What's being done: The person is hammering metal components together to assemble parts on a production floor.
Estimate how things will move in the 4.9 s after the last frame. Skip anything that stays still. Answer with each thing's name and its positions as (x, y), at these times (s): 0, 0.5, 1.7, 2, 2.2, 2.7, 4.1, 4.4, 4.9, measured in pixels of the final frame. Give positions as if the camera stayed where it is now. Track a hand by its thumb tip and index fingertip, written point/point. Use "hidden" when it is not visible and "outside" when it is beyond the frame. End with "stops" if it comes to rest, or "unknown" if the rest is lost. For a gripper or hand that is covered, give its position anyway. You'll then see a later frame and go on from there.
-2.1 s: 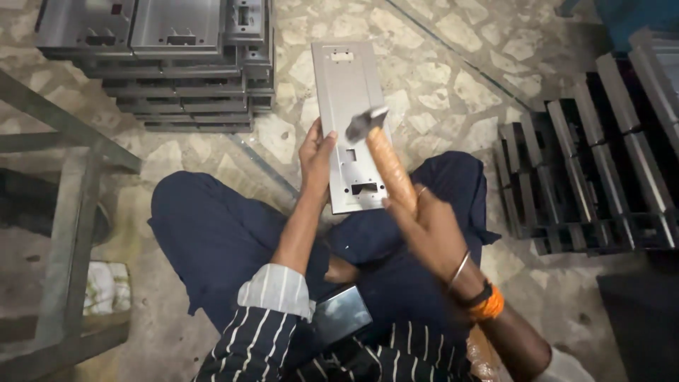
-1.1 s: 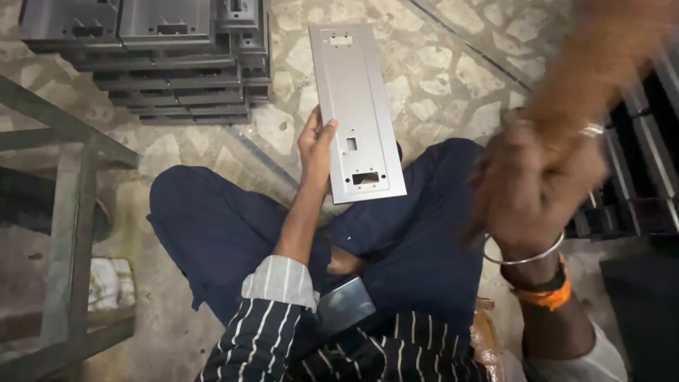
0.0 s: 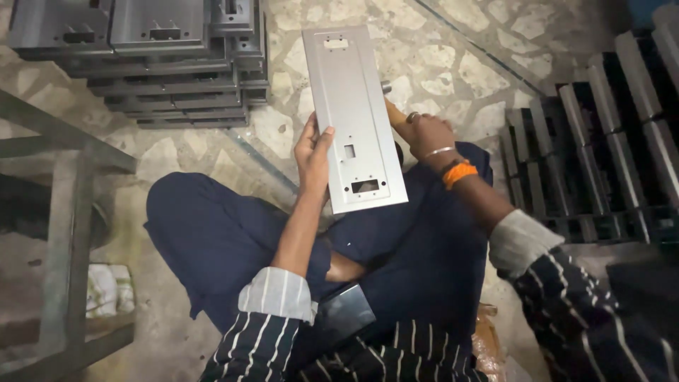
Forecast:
wooden-handled hammer: (401, 122) (424, 126) stops
silver metal panel with cutouts: (353, 119) (357, 115) outside outside outside outside outside stops
rectangular steel block: hidden hidden (349, 144) (349, 144) (349, 144) (349, 144) (349, 144) (349, 144) (359, 132)
left hand: (330, 131)/(321, 111) (334, 126)/(325, 106) (129, 13)/outside (140, 22)/outside (154, 21)/outside (158, 28)/outside (324, 141)/(316, 119) (324, 144)/(316, 122) (356, 186)/(347, 136)
right hand: (412, 136)/(411, 122) (379, 129)/(382, 101) outside outside outside outside (391, 140)/(389, 137) (383, 157)/(384, 138) (355, 188)/(378, 111)

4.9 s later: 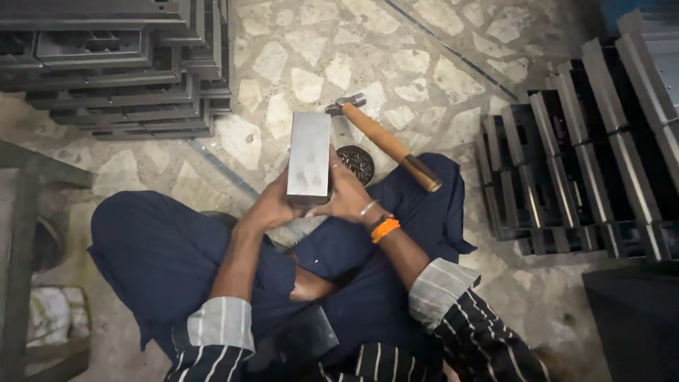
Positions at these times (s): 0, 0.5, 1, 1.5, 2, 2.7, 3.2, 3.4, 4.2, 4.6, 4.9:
small metal rivet: hidden hidden hidden hidden hidden (345, 153) (332, 159) (318, 177) (299, 191) stops
left hand: (310, 212)/(300, 159) (315, 203)/(291, 146) (316, 214)/(294, 155) (316, 214)/(292, 157) (315, 218)/(291, 155) (315, 219)/(288, 156) (285, 208)/(275, 156) (284, 204)/(271, 152) (290, 184)/(262, 150) stops
right hand: (307, 216)/(327, 137) (310, 211)/(330, 138) (347, 186)/(339, 161) (347, 186)/(345, 160) (345, 170)/(340, 163) (352, 155)/(345, 150) (339, 161)/(340, 155) (322, 183)/(324, 177) (327, 184)/(326, 175) (329, 188)/(324, 178) (327, 193)/(321, 189)

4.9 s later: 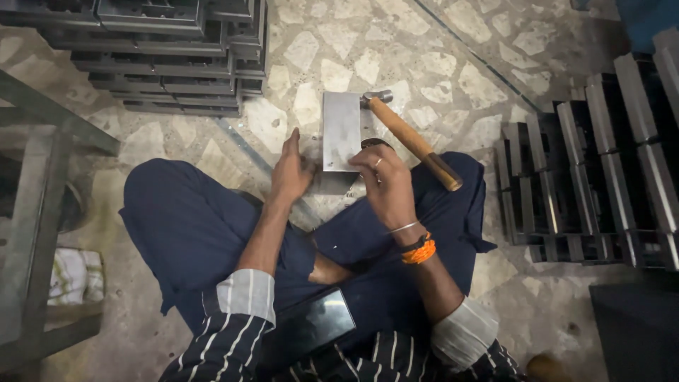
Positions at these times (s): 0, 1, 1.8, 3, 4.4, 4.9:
silver metal panel with cutouts: hidden outside outside (542, 190) (371, 50) (336, 80)
left hand: (313, 165)/(293, 129) (307, 157)/(292, 124) (482, 193)/(476, 197) (582, 217)/(585, 193) (362, 63)/(366, 40) (338, 114)/(334, 105)
right hand: (358, 167)/(354, 161) (355, 165)/(359, 154) outside (604, 211)/(582, 179) (434, 152)/(435, 115) (368, 182)/(384, 142)

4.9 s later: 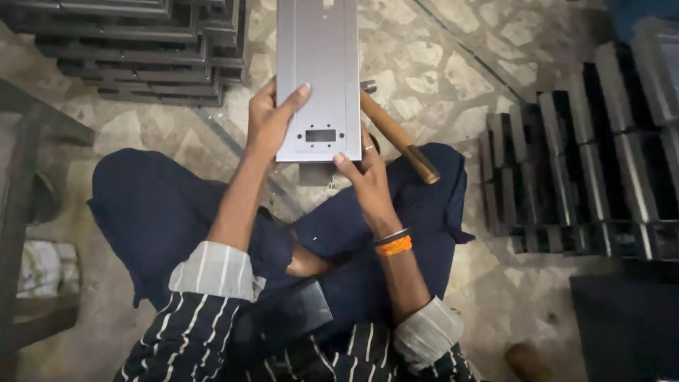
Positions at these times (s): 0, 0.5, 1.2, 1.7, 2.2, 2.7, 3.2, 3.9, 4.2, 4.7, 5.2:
wooden-handled hammer: (395, 133) (395, 133) (395, 133) (395, 133) (395, 133) (398, 135) (402, 158) (376, 190) (551, 153) (549, 146) (574, 119)
silver metal panel with cutouts: (318, 66) (316, 86) (320, 90) (322, 91) (321, 88) (327, 76) (332, 79) (330, 67) stops
left hand: (306, 89)/(304, 82) (307, 105)/(299, 84) (310, 105)/(301, 81) (314, 105)/(303, 80) (314, 104)/(302, 79) (319, 108)/(311, 87) stops
right hand: (336, 157)/(354, 119) (331, 166)/(349, 132) (333, 166)/(350, 132) (335, 166)/(353, 134) (338, 164)/(352, 135) (384, 132)/(396, 120) (388, 163)/(395, 160) (363, 213)/(375, 206) (463, 169)/(476, 168) (463, 162)/(460, 169) (479, 136)/(478, 155)

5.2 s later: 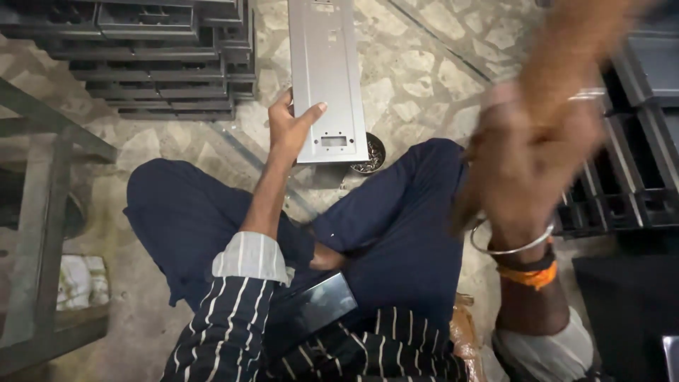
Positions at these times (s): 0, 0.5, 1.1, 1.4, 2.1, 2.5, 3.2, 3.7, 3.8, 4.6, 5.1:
wooden-handled hammer: (557, 74) (418, 126) (391, 174) (402, 124) (406, 120) stops
silver metal panel with cutouts: (328, 74) (327, 81) (323, 78) (326, 76) (334, 74) (289, 71) (284, 70) (283, 72) (282, 74) (284, 66) (282, 68)
left hand: (323, 108)/(314, 91) (324, 107)/(314, 91) (323, 108)/(313, 91) (324, 105)/(315, 91) (321, 106)/(317, 96) (280, 122)/(312, 109) (283, 115)/(314, 96) (273, 108)/(314, 97) (273, 108)/(314, 97) (281, 148)/(316, 95) (278, 136)/(314, 96)
right hand: (478, 96)/(478, 116) (397, 149)/(404, 158) (369, 164)/(377, 181) (388, 110)/(392, 114) (360, 105)/(358, 101) (370, 119)/(374, 119) (361, 150)/(368, 126) (368, 145)/(366, 138) (365, 144)/(366, 139) (360, 141)/(363, 136) (369, 115)/(370, 110)

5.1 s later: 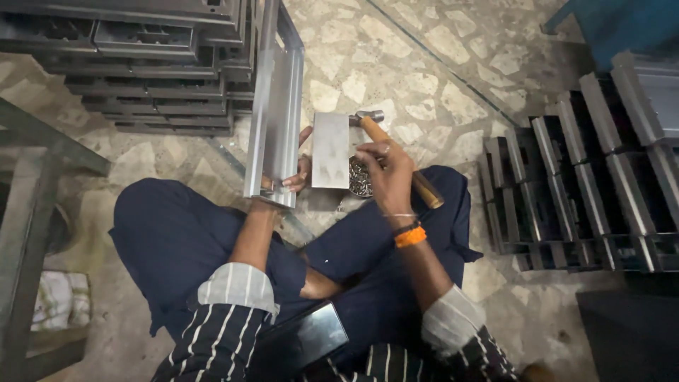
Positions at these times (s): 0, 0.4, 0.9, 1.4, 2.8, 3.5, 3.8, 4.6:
silver metal panel with cutouts: (276, 104) (277, 104) (274, 110) (279, 108) (326, 111) (327, 115) stops
small metal rivet: (356, 152) (320, 170) (320, 178) (320, 178) hidden hidden hidden hidden
left hand: (268, 171)/(307, 130) (270, 154)/(307, 131) (268, 161)/(308, 129) (269, 141)/(313, 129) (313, 140)/(309, 123) (314, 143)/(309, 125) stops
right hand: (361, 154)/(361, 149) (328, 179)/(322, 166) (352, 175)/(354, 168) (345, 183)/(347, 163) (348, 200)/(353, 191) (347, 201)/(352, 194) (349, 200)/(353, 195) (350, 200)/(350, 200)

